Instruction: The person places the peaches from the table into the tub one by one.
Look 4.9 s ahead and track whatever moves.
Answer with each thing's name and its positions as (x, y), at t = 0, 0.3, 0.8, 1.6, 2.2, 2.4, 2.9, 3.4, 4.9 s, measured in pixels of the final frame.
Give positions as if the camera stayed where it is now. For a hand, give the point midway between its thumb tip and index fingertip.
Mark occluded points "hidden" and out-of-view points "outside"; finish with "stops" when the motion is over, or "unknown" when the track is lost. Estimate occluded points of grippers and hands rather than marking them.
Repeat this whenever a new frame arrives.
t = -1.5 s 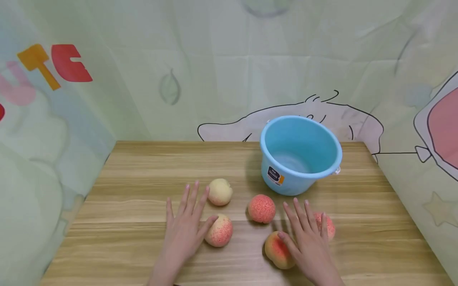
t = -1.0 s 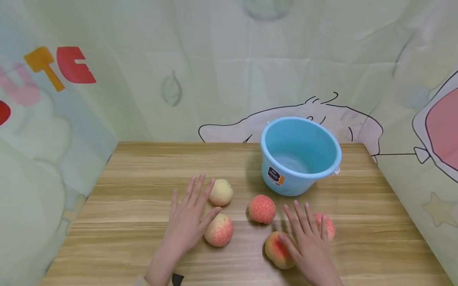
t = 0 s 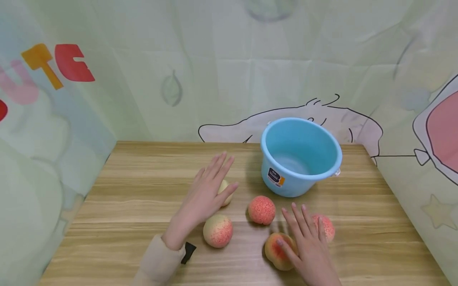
left hand: (227, 169) (236, 165) (244, 153) (251, 138) (256, 134) stops
right hand: (270, 223) (268, 227) (265, 234) (262, 238) (260, 242) (259, 243) (260, 244) (260, 245) (267, 243)

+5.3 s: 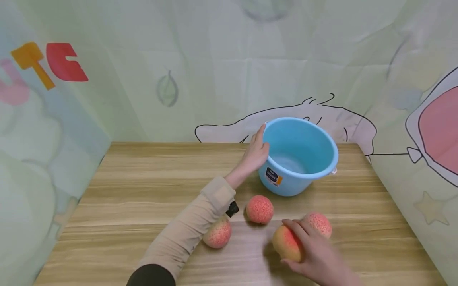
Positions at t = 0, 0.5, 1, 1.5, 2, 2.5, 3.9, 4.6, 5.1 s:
yellow-orange peach with a red blush: (289, 242) (295, 235) (300, 222) (307, 205) (314, 189) (317, 174) (303, 155) (300, 155) (297, 155)
right hand: (273, 239) (277, 232) (281, 218) (289, 203) (297, 186) (303, 174) (289, 151) (286, 151) (283, 151)

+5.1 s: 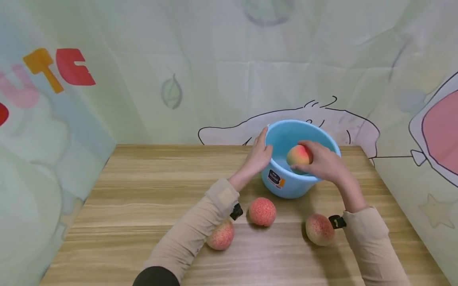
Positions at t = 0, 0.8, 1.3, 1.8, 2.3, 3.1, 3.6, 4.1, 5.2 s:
yellow-orange peach with a red blush: (299, 157) (286, 168) stops
right hand: (286, 153) (288, 150) (292, 150) (296, 157) (301, 167) (305, 188) (305, 199) (303, 208) (299, 222)

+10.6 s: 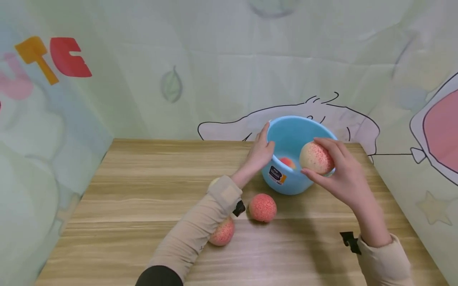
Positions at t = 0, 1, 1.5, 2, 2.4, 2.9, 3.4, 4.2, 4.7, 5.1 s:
cream peach with pink speckles: (317, 158) (309, 156) (308, 155) (306, 166) stops
right hand: (300, 158) (293, 152) (292, 150) (293, 150) (295, 148) (296, 148) (297, 153) (289, 170) (280, 183) (271, 193)

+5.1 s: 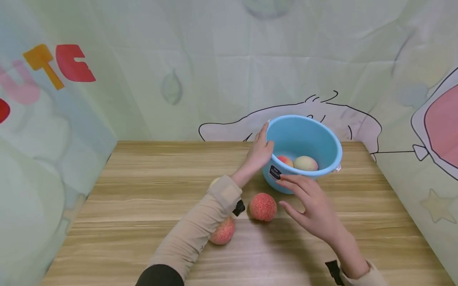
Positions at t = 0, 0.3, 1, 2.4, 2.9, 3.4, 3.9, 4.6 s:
red speckled peach: (263, 207) (263, 207) (263, 207) (262, 207) (264, 208) (269, 208) (276, 205) (285, 201)
right hand: (268, 191) (264, 196) (249, 203) (246, 206) (248, 207) (253, 207) (259, 204) (267, 201)

